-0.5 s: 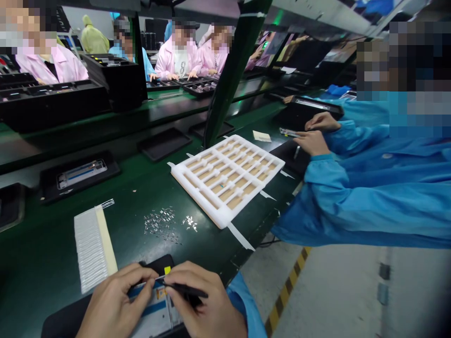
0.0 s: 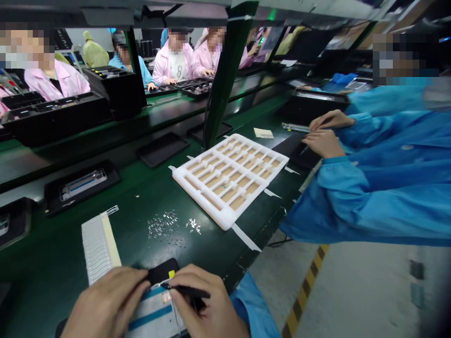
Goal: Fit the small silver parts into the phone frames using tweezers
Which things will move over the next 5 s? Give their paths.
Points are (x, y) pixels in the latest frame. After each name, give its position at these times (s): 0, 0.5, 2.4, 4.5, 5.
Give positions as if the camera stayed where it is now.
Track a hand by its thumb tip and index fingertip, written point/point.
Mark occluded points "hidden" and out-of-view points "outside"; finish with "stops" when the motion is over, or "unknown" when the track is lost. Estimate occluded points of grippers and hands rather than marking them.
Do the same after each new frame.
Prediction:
black tweezers: (189, 291) (211, 259) (179, 297) (237, 268) (216, 273)
phone frame with blue strips: (154, 314) (152, 307) (154, 314) hidden (144, 156)
left hand: (139, 283)/(143, 269) (107, 215)/(110, 216) (140, 303)/(145, 290) unknown
right hand: (176, 287)/(168, 287) (201, 256)/(195, 257) (180, 276)/(173, 280) (230, 259)/(206, 262) (229, 264)/(202, 268)

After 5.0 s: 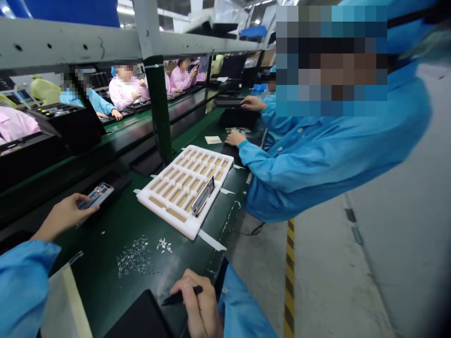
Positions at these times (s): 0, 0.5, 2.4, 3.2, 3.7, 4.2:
black tweezers: (182, 296) (184, 288) (179, 286) (154, 315) (154, 317) (158, 326)
phone frame with blue strips: (96, 197) hidden (46, 237) stops
phone frame with blue strips: (204, 195) (204, 195) hidden outside stops
left hand: (100, 202)/(91, 204) (160, 180)/(155, 177) unknown
right hand: (189, 283)/(172, 295) (190, 275)/(174, 280) (163, 291)/(162, 290) (141, 324)/(137, 329) (143, 324)/(136, 329) (142, 334)/(133, 332)

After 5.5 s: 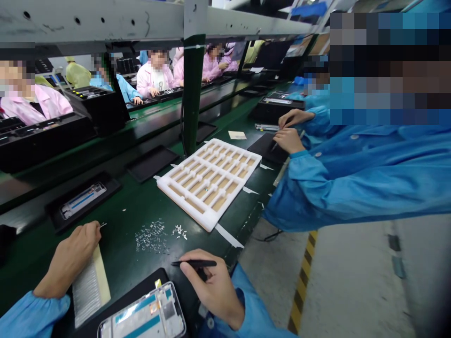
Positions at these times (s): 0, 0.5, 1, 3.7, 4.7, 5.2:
black tweezers: (195, 264) outside (170, 327) (204, 269) (198, 246) (186, 247)
phone frame with blue strips: (142, 317) (144, 323) (145, 328) (148, 163) (119, 183) (119, 183)
right hand: (183, 262)/(179, 264) (160, 324)/(153, 325) (169, 300)/(160, 311) (209, 261)/(193, 267) (185, 245)/(185, 245) (177, 246)/(176, 245)

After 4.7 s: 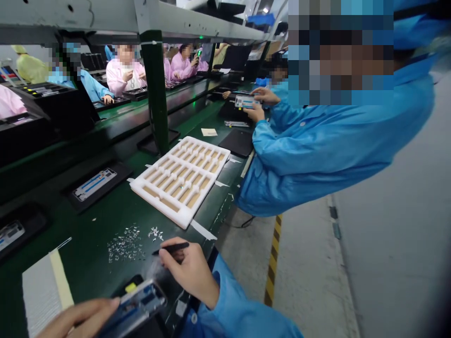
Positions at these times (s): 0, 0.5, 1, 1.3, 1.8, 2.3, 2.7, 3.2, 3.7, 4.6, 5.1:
black tweezers: (171, 248) (161, 250) (162, 274) (141, 301) (141, 299) (140, 302) (141, 307) (143, 312) (153, 289) (164, 279) (151, 302)
right hand: (158, 249)/(159, 248) (150, 251)/(151, 250) (144, 283)/(140, 284) (128, 313)/(121, 317) (127, 309)/(123, 313) (128, 310)/(122, 314) (127, 314)/(118, 315) (130, 318)/(117, 320) (141, 292)/(134, 294) (154, 282)/(148, 285) (136, 306)/(121, 316)

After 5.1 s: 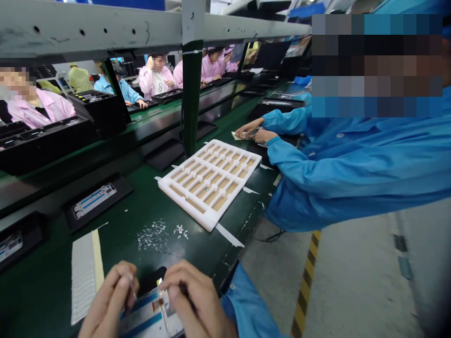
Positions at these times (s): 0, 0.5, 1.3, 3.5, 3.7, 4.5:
black tweezers: (183, 289) (169, 306) (187, 294) (225, 264) (211, 268) (206, 264)
phone frame with blue strips: (148, 317) (148, 317) (148, 317) hidden hidden (152, 155)
small silver strip: (132, 284) (149, 294) (158, 288) hidden hidden hidden
left hand: (125, 271)/(129, 286) (146, 293)/(154, 303) (144, 289)/(147, 289) unknown
right hand: (170, 289)/(157, 295) (158, 303)/(147, 308) (171, 289)/(164, 290) (216, 254)/(195, 262) (214, 262)/(191, 267) (208, 254)/(191, 261)

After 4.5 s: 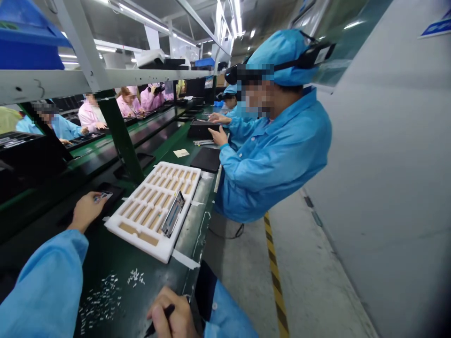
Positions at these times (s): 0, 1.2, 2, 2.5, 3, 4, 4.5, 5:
black tweezers: (159, 320) (147, 307) (140, 314) outside outside outside outside (144, 332)
phone frame with blue strips: (101, 196) (88, 220) stops
phone frame with blue strips: (173, 213) hidden hidden outside outside outside outside outside
right hand: (157, 307)/(146, 322) (133, 313)/(133, 309) (121, 325)/(128, 322) outside outside outside outside outside

